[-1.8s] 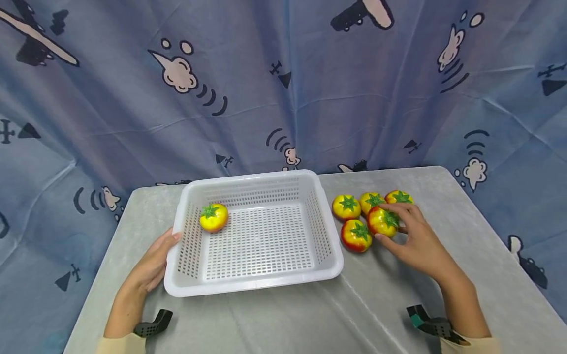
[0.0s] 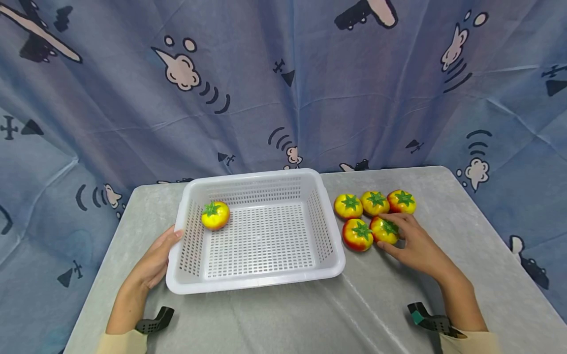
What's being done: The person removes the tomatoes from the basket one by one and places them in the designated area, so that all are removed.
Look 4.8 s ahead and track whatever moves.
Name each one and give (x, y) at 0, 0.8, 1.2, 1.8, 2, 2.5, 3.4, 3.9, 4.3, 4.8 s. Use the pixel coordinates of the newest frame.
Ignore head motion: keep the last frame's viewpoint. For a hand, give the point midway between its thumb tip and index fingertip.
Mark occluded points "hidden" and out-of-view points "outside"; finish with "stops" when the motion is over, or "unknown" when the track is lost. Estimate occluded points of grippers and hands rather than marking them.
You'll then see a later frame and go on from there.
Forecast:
right hand: (387, 229) (387, 230) (387, 229) (390, 226) (390, 225) (385, 221) (343, 208) (321, 203) (303, 201) (283, 202)

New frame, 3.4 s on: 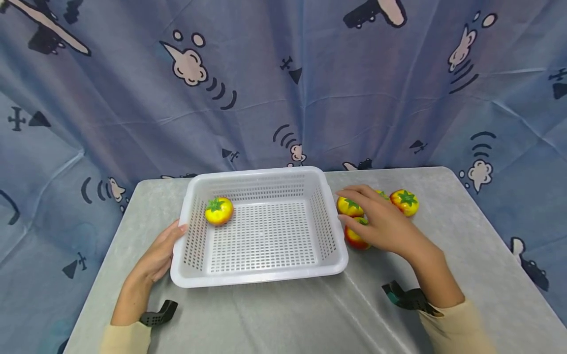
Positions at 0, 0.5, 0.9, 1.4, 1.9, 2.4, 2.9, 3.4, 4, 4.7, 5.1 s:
right hand: (347, 207) (325, 201) (307, 199) (287, 199) (271, 200) (254, 207) (239, 211) (231, 209) (221, 211) (220, 213) (221, 216)

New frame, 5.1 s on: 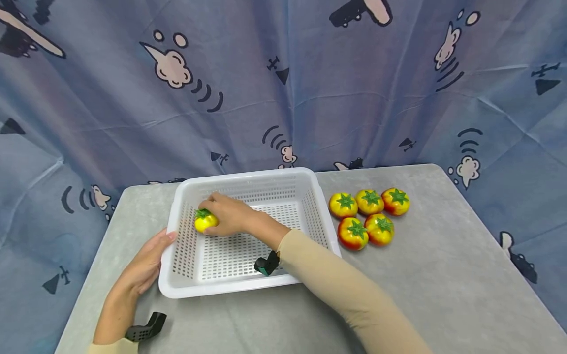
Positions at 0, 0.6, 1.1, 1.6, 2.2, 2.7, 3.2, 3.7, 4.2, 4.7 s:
yellow-red tomato: (208, 220) (209, 223) (210, 222) (210, 213) (223, 211) (241, 215) (265, 212) (288, 211) (309, 213) (339, 207)
right hand: (211, 221) (212, 223) (212, 223) (212, 213) (227, 212) (245, 217) (271, 214) (293, 214) (315, 215) (344, 210)

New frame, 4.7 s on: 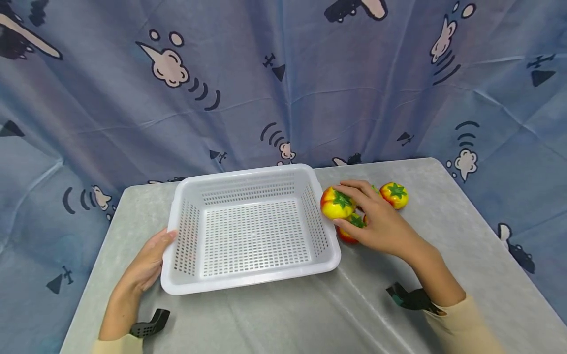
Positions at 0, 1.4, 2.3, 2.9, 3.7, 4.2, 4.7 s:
yellow-red tomato: (338, 203) (371, 206) (398, 203) (402, 208) (407, 211) (409, 214) (406, 219)
right hand: (342, 205) (378, 207) (404, 204) (409, 209) (413, 210) (415, 213) (412, 218)

